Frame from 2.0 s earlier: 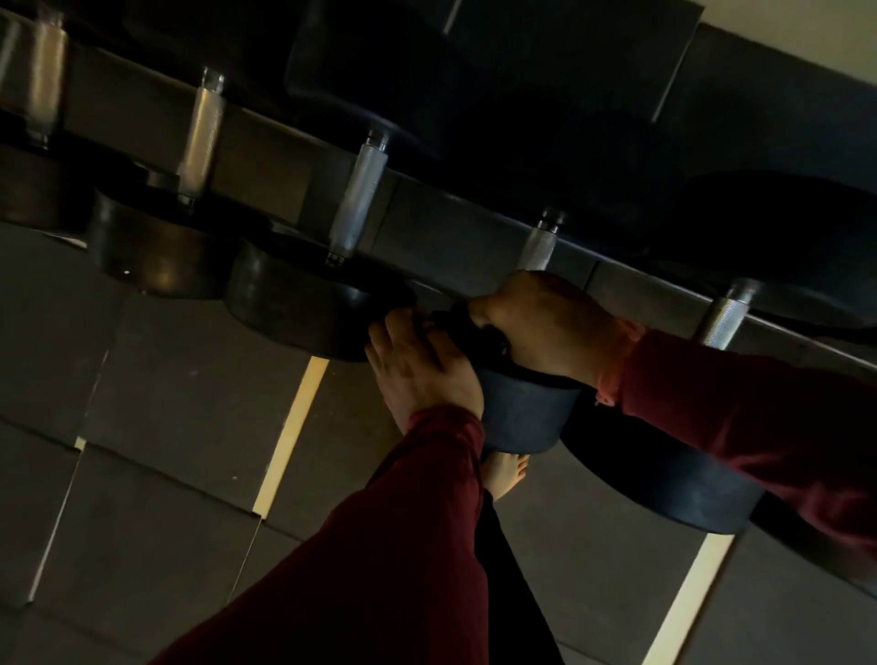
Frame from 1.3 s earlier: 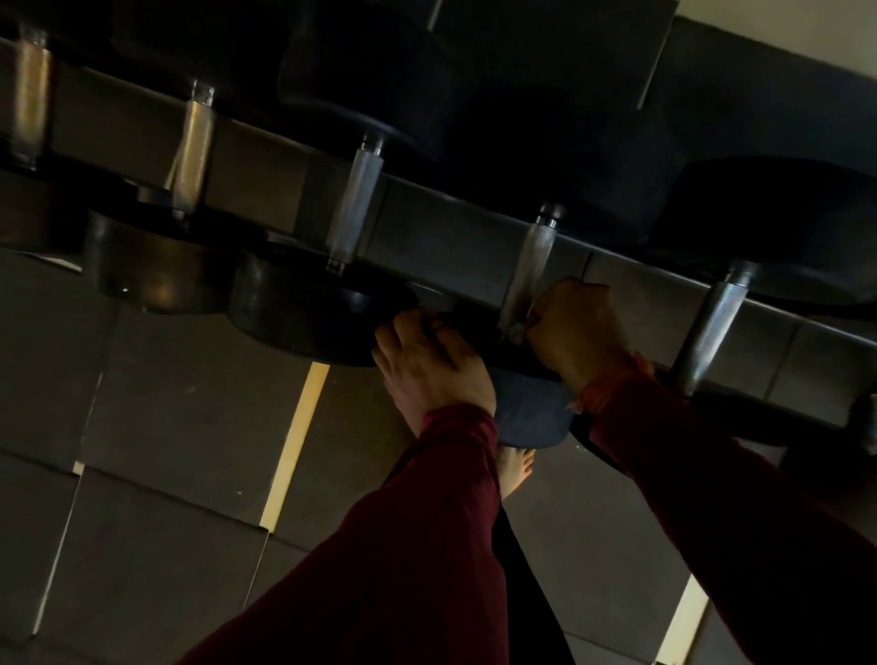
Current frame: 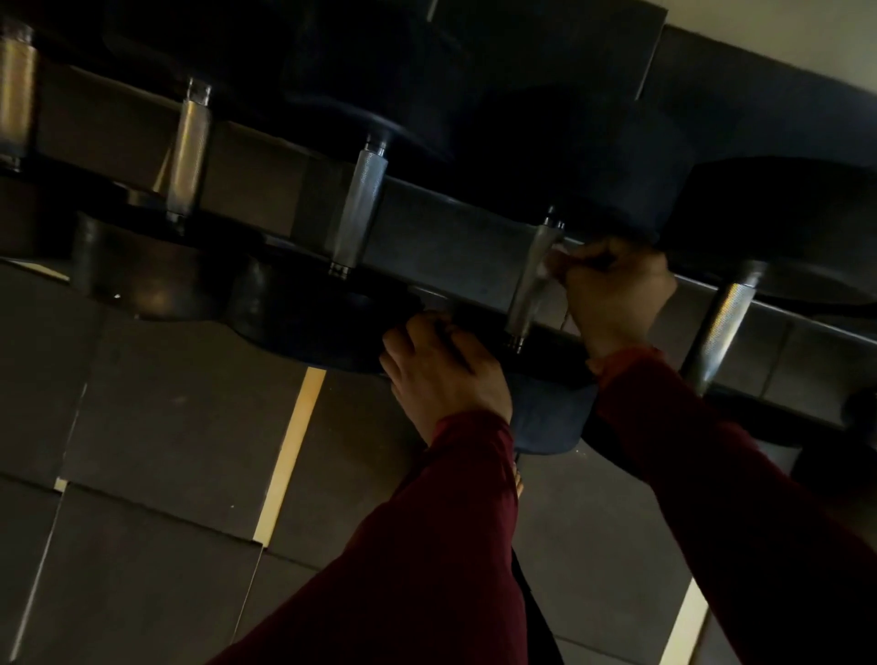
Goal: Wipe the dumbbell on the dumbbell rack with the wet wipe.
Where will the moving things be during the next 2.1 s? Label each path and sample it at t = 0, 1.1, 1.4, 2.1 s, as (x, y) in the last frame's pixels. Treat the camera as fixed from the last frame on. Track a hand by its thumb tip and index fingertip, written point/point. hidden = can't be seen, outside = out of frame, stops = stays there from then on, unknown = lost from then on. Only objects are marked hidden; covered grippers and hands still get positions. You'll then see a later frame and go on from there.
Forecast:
small white wet wipe: (551, 263) (556, 236) (557, 229) (569, 244)

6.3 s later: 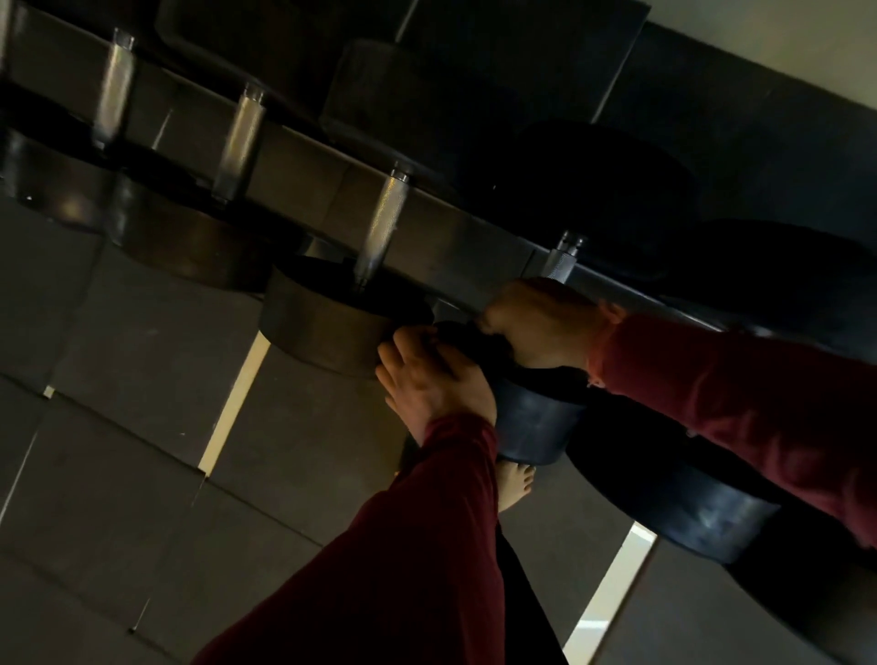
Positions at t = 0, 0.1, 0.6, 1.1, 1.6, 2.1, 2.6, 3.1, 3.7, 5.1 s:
small white wet wipe: hidden hidden hidden hidden (524, 352) (532, 354) (534, 350) (535, 346) (569, 263) (556, 250)

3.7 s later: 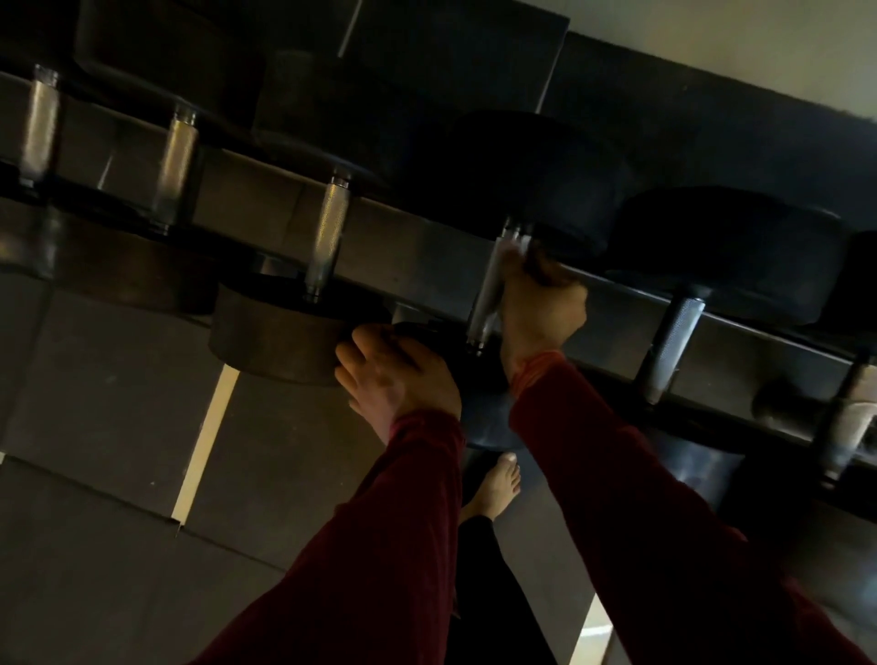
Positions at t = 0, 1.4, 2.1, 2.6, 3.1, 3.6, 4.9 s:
small white wet wipe: (513, 247) (499, 236) (508, 303) (499, 322) (498, 319) (478, 316) hidden
right hand: (519, 244)/(517, 257) (497, 233)/(508, 232) (492, 304)/(499, 293) (483, 330)/(483, 322) (500, 315)/(496, 324) (490, 306)/(482, 307) (490, 319)/(485, 328)

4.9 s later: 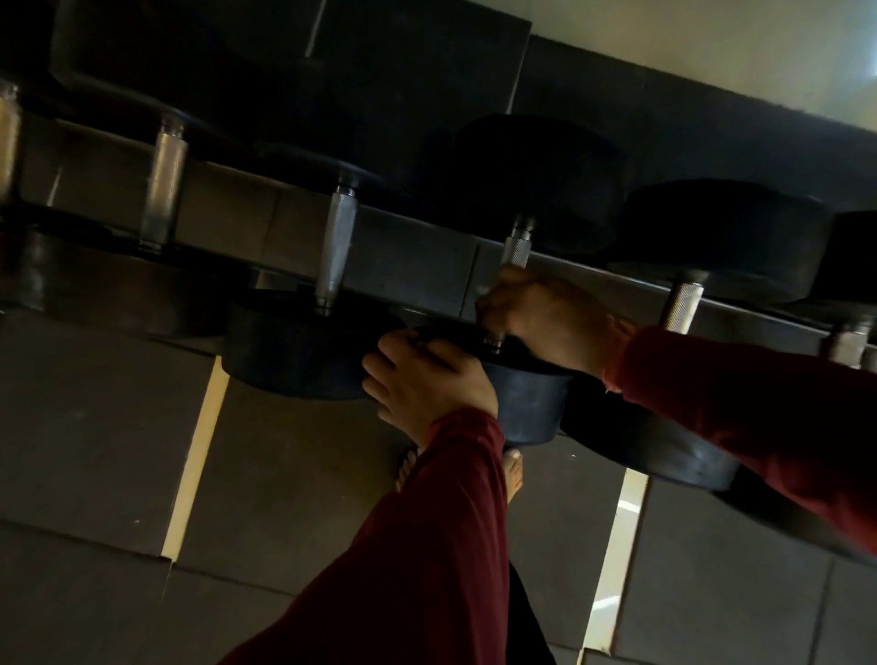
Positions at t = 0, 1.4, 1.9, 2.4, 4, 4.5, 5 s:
small white wet wipe: hidden hidden (665, 372) hidden (708, 298) stops
left hand: (435, 347)/(416, 343) (640, 388)/(611, 374) (623, 388)/(591, 380) (627, 389)/(586, 380) (622, 381)/(594, 379) stops

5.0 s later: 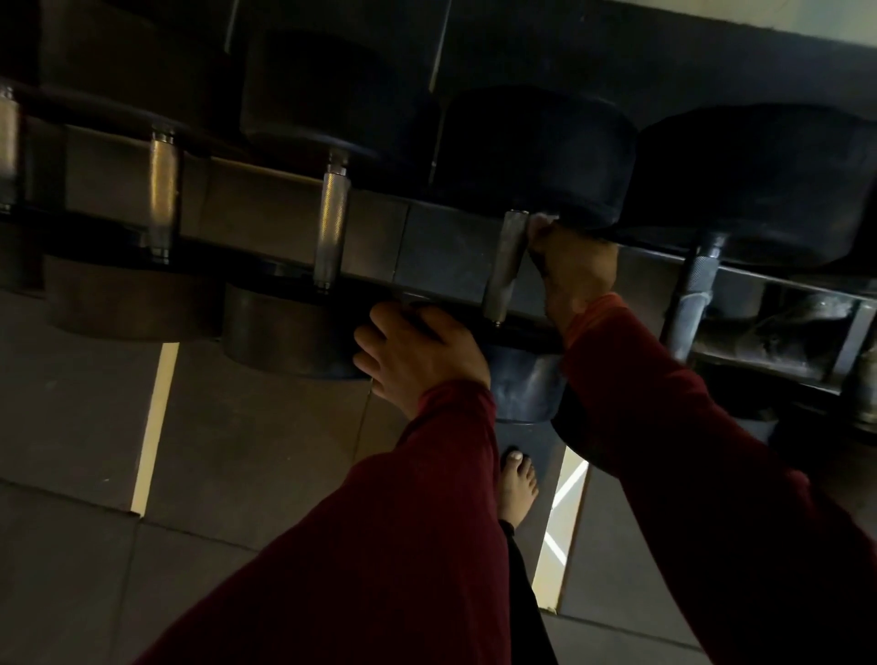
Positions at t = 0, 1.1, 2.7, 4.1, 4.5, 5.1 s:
small white wet wipe: (540, 222) (532, 249) hidden hidden hidden hidden
left hand: (425, 312)/(406, 315) (425, 313)/(405, 315) (428, 315)/(406, 315) (609, 392)/(578, 388) (602, 392)/(579, 390) (614, 392)/(582, 390)
right hand: (527, 218)/(528, 228) (522, 256)/(526, 258) unknown

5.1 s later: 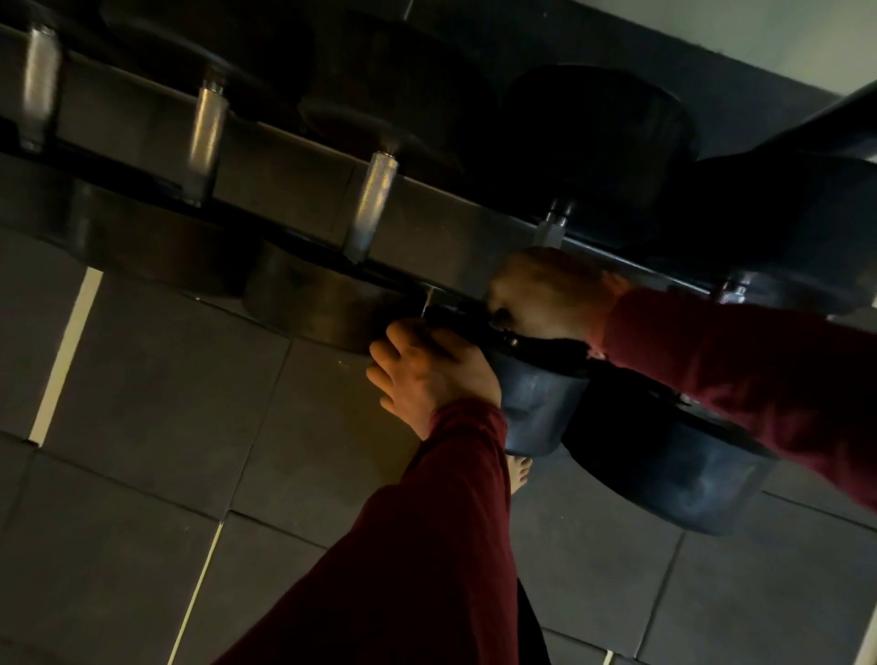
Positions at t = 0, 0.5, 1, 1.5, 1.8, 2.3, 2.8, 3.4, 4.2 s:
small white wet wipe: hidden hidden (507, 318) (561, 233) (566, 226) (571, 230) (527, 231) (565, 242) (542, 284)
right hand: (506, 314)/(499, 322) (537, 321)/(533, 321) (508, 320)/(516, 318) (572, 238)/(578, 235) (566, 222)/(560, 242) (565, 230)/(568, 233) (532, 239)/(526, 234) (559, 236)/(564, 239) (543, 283)/(540, 285)

